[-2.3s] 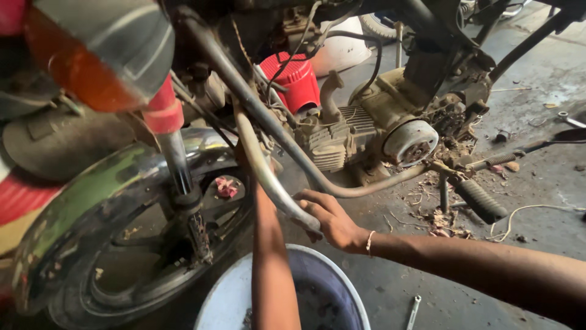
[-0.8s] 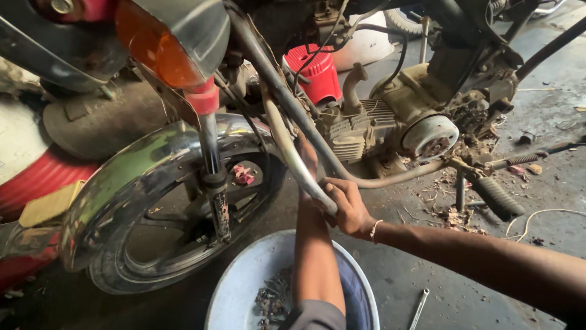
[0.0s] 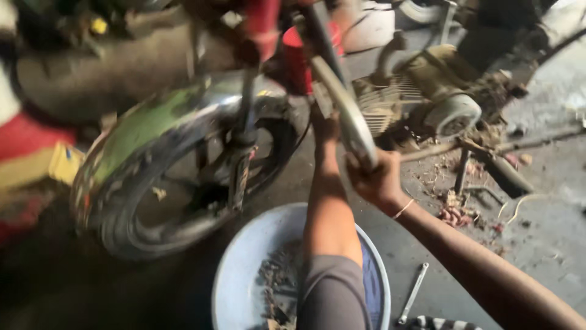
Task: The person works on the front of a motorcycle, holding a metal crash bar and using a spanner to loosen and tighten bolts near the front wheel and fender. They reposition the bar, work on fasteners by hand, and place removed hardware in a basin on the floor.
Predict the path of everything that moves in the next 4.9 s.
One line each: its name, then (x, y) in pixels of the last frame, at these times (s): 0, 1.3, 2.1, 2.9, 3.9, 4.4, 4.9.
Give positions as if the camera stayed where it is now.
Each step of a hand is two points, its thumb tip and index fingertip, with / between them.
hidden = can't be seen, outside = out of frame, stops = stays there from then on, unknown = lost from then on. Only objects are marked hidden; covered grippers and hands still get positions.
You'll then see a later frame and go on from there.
silver spanner: (322, 99) (367, 176) (341, 88) (331, 93) (320, 78) (319, 90) (314, 85)
left hand: (345, 97)/(326, 79) (371, 118)/(346, 118) (346, 108)/(349, 112) (340, 107)/(352, 111) (331, 96)/(331, 87) (340, 110)/(339, 102) (330, 106)/(332, 93)
right hand: (346, 157)/(362, 167) (389, 147)/(403, 141) (369, 150)/(378, 149) (365, 152)/(373, 164) (364, 156)/(374, 167) (365, 155)/(376, 165) (362, 155)/(371, 167)

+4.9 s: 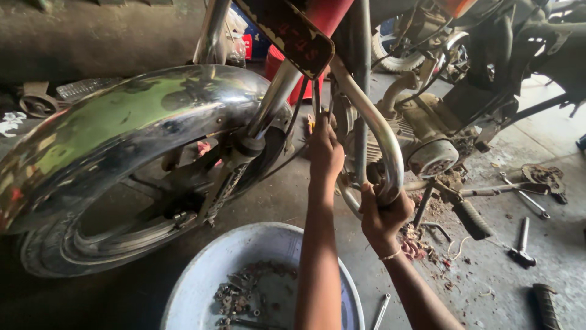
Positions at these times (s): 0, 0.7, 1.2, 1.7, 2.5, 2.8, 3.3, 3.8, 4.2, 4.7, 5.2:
silver spanner: (317, 103) (320, 112) (334, 150) (335, 124) (341, 166) (346, 138) hidden hidden hidden hidden (325, 149)
left hand: (329, 127)/(332, 114) (337, 135)/(342, 123) (327, 119)/(328, 88) (326, 105)/(331, 95) (345, 138)/(338, 102) (355, 132)/(332, 95) (337, 117)/(340, 103) (354, 122)/(341, 93) (343, 117)/(351, 111) (332, 97)/(342, 110) (332, 68)/(318, 110)
right hand: (365, 182)/(373, 196) (361, 186)/(372, 200) (361, 187)/(368, 199) (363, 186)/(374, 203) (366, 185)/(374, 200) (365, 184)/(377, 202) (369, 187)/(377, 196) (378, 183)/(387, 190) (378, 193)/(388, 194) (387, 147)/(366, 141) (359, 108)/(340, 119)

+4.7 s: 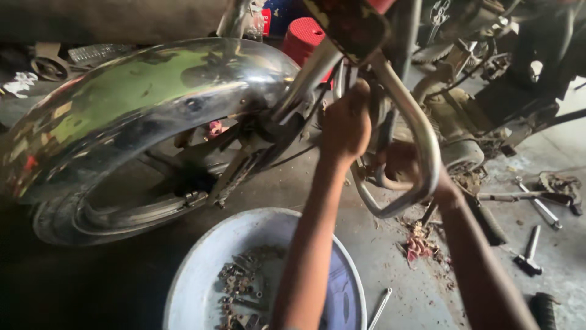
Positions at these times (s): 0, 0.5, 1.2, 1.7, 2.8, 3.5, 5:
silver spanner: hidden (346, 139) (346, 139) (346, 139) (327, 124) (339, 125) (324, 131)
left hand: (363, 85)/(369, 100) (366, 53)/(343, 97) (361, 56)/(360, 81) (346, 61)/(344, 93) (341, 69)/(346, 98) (349, 73)/(354, 89) (336, 85)/(342, 90)
right hand: (412, 143)/(390, 134) (385, 99)/(363, 109) (358, 139)/(355, 115) (364, 165)/(370, 146) (323, 129)/(315, 136) (335, 168)/(327, 170) (319, 168)/(316, 165)

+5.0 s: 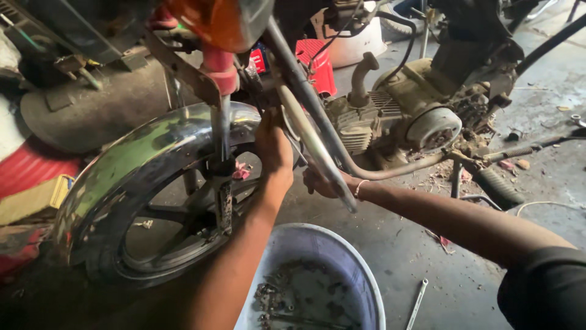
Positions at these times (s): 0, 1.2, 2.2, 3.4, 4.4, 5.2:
silver spanner: (295, 147) hidden hidden hidden (290, 135) hidden
left hand: (274, 110)/(289, 110) (269, 110)/(282, 103) (283, 112)/(282, 127) (275, 114)/(276, 101) (276, 100)/(284, 97) (270, 98)/(284, 113)
right hand: (305, 180)/(301, 177) (304, 145)/(298, 151) (297, 142)/(297, 150) (302, 168)/(303, 166) (305, 170)/(305, 170) (291, 166)/(294, 167)

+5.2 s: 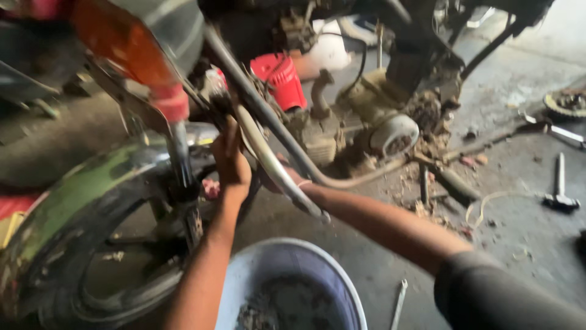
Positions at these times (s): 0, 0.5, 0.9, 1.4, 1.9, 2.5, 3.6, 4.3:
silver spanner: hidden hidden hidden (265, 159) (272, 156) hidden (284, 170) hidden
left hand: (230, 119)/(247, 132) (232, 123)/(248, 137) (224, 129)/(241, 123) (232, 118)/(251, 119) (260, 134)/(261, 116) (271, 143)/(260, 139) (250, 137)/(251, 135) (238, 126)/(238, 120)
right hand: (262, 182)/(265, 183) (282, 191)/(278, 185) (261, 173)/(263, 169) (272, 183)/(271, 184) (276, 182)/(271, 173) (299, 213)/(287, 202) (311, 198)/(312, 194) (264, 194)/(258, 187)

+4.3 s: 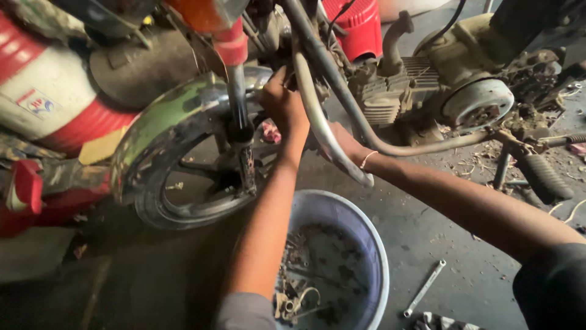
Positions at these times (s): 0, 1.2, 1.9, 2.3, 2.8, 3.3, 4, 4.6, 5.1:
silver spanner: hidden hidden hidden hidden (319, 152) hidden hidden (312, 138) (316, 143)
left hand: (297, 73)/(297, 67) (312, 73)/(300, 71) (300, 75)/(301, 62) (308, 62)/(302, 66) (308, 60)/(303, 66) (306, 75)/(299, 73) (304, 70)/(301, 72) (308, 63)/(302, 71) (301, 66)/(300, 69)
right hand: (314, 146)/(309, 138) (313, 152)/(319, 158) (316, 142)/(317, 140) (313, 152)/(315, 151) (312, 150)/(312, 145) (311, 148)/(314, 148) (316, 140)/(309, 133) (307, 159)/(312, 164) (322, 144)/(322, 142)

